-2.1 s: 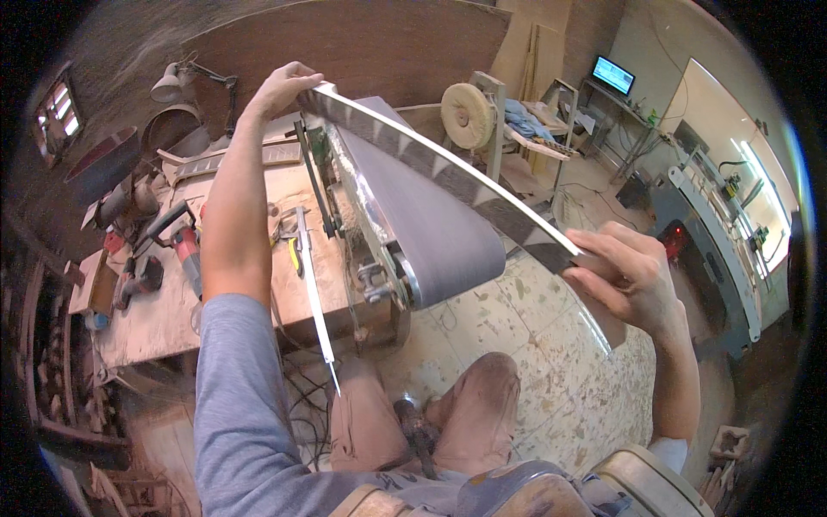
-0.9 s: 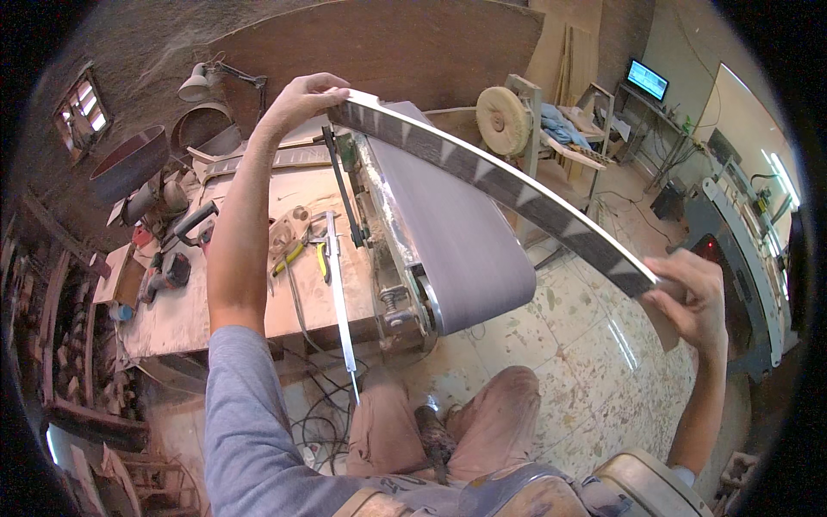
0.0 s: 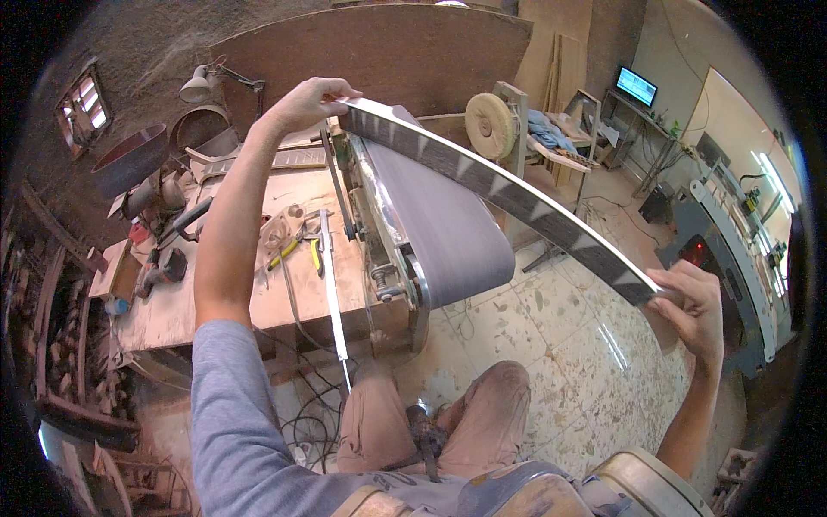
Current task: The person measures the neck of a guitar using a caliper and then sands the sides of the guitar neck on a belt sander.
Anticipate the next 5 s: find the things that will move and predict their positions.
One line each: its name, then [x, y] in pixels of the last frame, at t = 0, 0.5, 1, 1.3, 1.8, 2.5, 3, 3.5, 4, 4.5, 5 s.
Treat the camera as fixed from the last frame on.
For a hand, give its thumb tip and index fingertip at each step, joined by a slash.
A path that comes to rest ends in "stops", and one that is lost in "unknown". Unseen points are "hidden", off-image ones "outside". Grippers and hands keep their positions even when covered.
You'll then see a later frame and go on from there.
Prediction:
guitar neck with dark fretboard and triangular inlays: [499, 187] [420, 158] [462, 169] [531, 202] [567, 233] [293, 302] [242, 316] [202, 255] [194, 240] [195, 228] [195, 225]
left hand: [344, 110]/[357, 99] [289, 100]/[302, 89] [320, 103]/[333, 86] [364, 106]/[386, 94] [381, 115]/[405, 103] [168, 217]/[197, 182] [145, 219]/[169, 188] [191, 160]/[210, 150] [175, 163]/[197, 146] [179, 158]/[201, 139] [178, 156]/[205, 137]
right hand: [655, 306]/[654, 278] [538, 226]/[530, 195] [606, 276]/[607, 240] [668, 334]/[671, 302] [688, 357]/[694, 331] [456, 407]/[439, 404] [386, 444]/[361, 429] outside/[227, 446] outside/[207, 466] outside/[207, 451] outside/[208, 457]

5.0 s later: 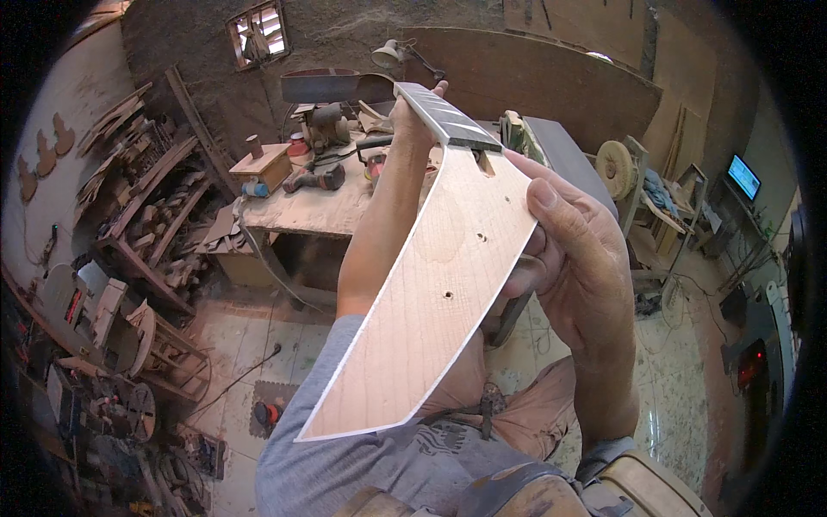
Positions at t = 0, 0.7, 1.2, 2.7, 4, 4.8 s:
guitar neck with dark fretboard and triangular inlays: [446, 118] [457, 109] [466, 107] [508, 164] [652, 227] [668, 237]
left hand: [400, 88]/[421, 86] [412, 83]/[430, 79] [418, 81]/[435, 81] [428, 82]/[454, 71] [559, 125]/[567, 123] [567, 134]/[573, 133]
right hand: [552, 183]/[496, 160] [568, 164]/[505, 149] [581, 165]/[519, 148] [569, 277]/[559, 242] [726, 354]/[731, 338] [742, 355]/[744, 339]

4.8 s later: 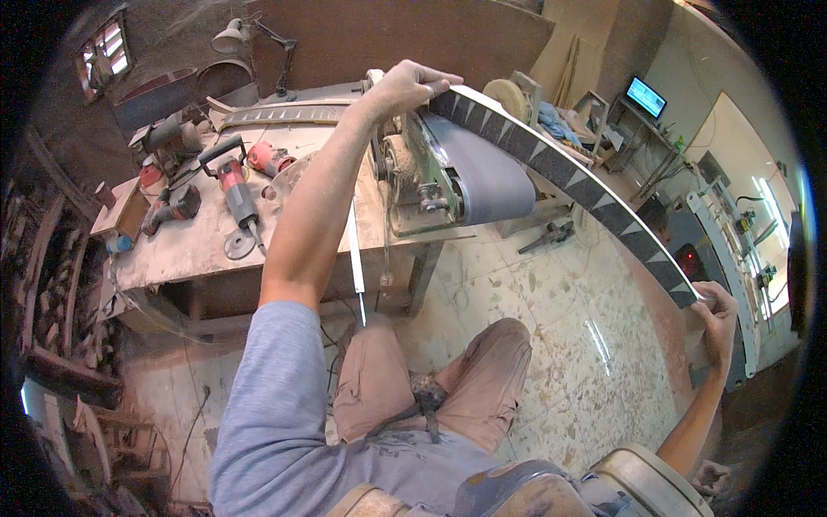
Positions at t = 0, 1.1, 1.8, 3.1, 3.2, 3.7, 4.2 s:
guitar neck with dark fretboard and triangular inlays: [597, 198] [498, 309] [554, 380] [452, 377] [453, 377] [454, 391] [434, 390]
left hand: [449, 86]/[457, 83] [403, 310]/[438, 240] [554, 390]/[562, 364] [369, 349]/[365, 310] [368, 347]/[360, 321] [350, 341]/[348, 341] [394, 367]/[412, 358]
right hand: [695, 308]/[694, 290] [553, 351]/[550, 350] [591, 386]/[580, 378] [454, 388]/[455, 345] [455, 391]/[456, 346] [447, 401]/[448, 357] [421, 398]/[425, 354]

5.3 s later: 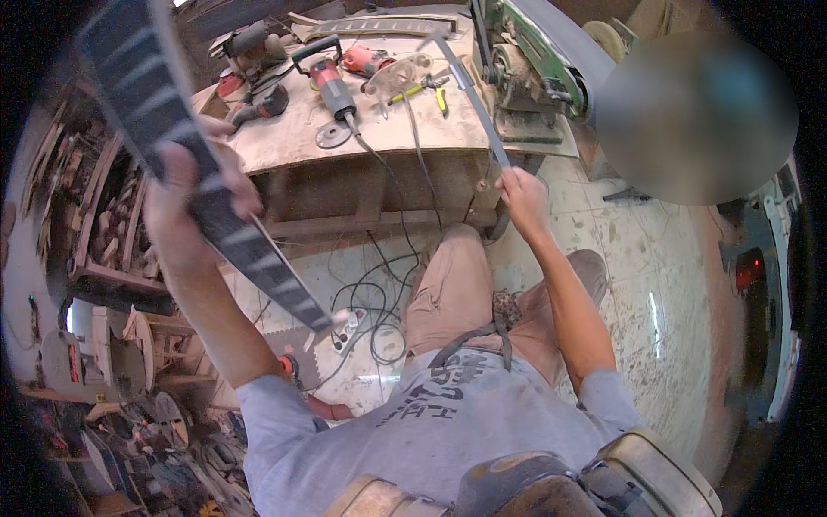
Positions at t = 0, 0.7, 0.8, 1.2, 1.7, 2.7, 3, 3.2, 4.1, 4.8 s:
guitar neck with dark fretboard and triangular inlays: [220, 213] [441, 336] [434, 327] [457, 321] [463, 324] [467, 324] stops
long steel caliper: [481, 110] [613, 335] [606, 341] [606, 336] [611, 344] [608, 342] [612, 345] [613, 346] [617, 345] [620, 344]
left hand: [164, 154]/[224, 132] [487, 312]/[478, 334] [489, 310]/[478, 332] [504, 319]/[485, 334] [506, 323]/[489, 335] stops
right hand: [503, 172]/[500, 190] [603, 346]/[605, 336] [591, 348]/[599, 338] [587, 347]/[618, 329] [589, 348]/[603, 339] [576, 344]/[590, 339] stops

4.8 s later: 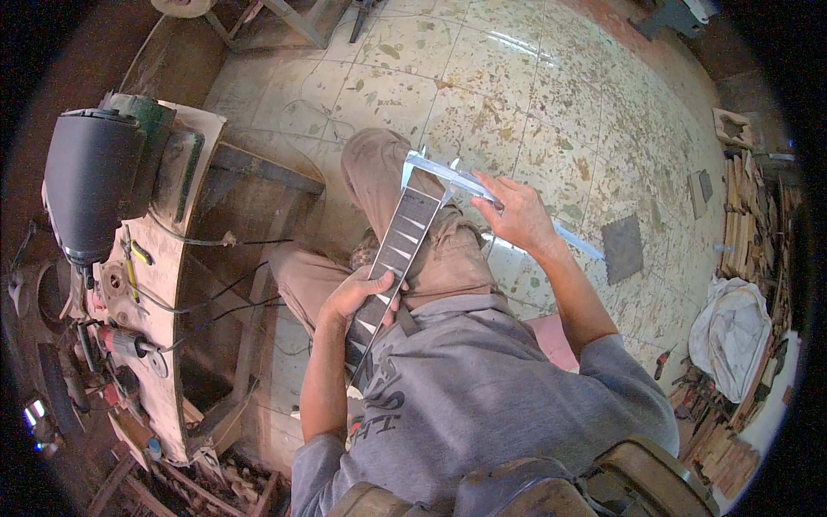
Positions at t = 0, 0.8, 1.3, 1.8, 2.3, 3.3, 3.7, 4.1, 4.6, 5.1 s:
guitar neck with dark fretboard and triangular inlays: [376, 302] [376, 302] [376, 303] [377, 303] [376, 304] [233, 486] [233, 486] [302, 408] [219, 457] [45, 381]
long steel caliper: [503, 203] [503, 202] [503, 203] [503, 204] [496, 190] [164, 247] stops
left hand: [395, 273]/[403, 286] [394, 272]/[403, 286] [394, 273]/[403, 287] [394, 272]/[404, 286] [393, 273]/[400, 283] outside outside outside [263, 469]/[275, 433] unknown
right hand: [477, 203]/[478, 175] [477, 202]/[478, 176] [475, 201]/[479, 177] [474, 203]/[480, 178] [482, 190]/[486, 171] [155, 250]/[147, 237] [290, 293]/[284, 280] [374, 308]/[373, 282] [279, 372]/[290, 334] [94, 410]/[75, 360]

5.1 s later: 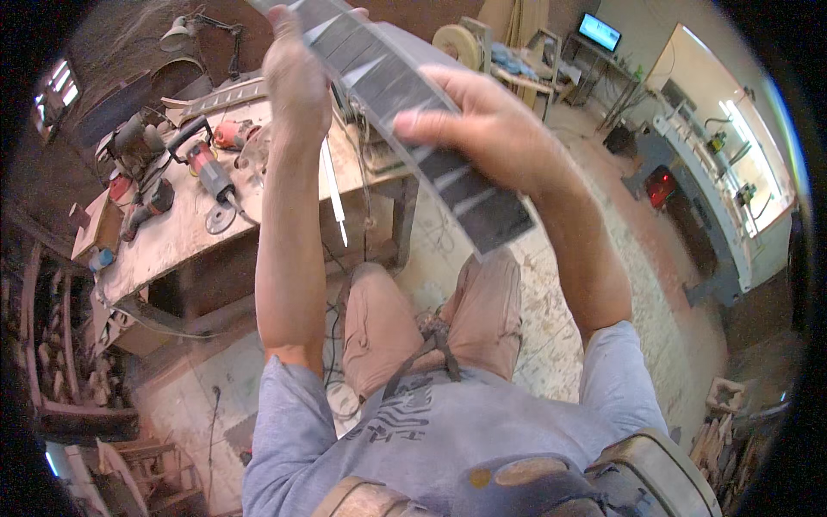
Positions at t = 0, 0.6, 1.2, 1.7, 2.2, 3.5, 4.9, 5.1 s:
guitar neck with dark fretboard and triangular inlays: [362, 67] [403, 26] [400, 24] [395, 24] [386, 33] [408, 22] [351, 28] [349, 28]
left hand: [278, 15]/[322, 7] [223, 140]/[245, 119] [229, 161]/[252, 142] [240, 165]/[264, 147] [263, 164]/[285, 146] [261, 184]/[279, 167] [273, 185]/[292, 168] [285, 180]/[304, 165]
right hand: [398, 130]/[389, 109] [425, 42]/[439, 37] [413, 38]/[428, 36] [420, 40]/[430, 25] [437, 54]/[440, 26] [424, 27]/[435, 28] [417, 42]/[411, 19] [440, 50]/[431, 24]

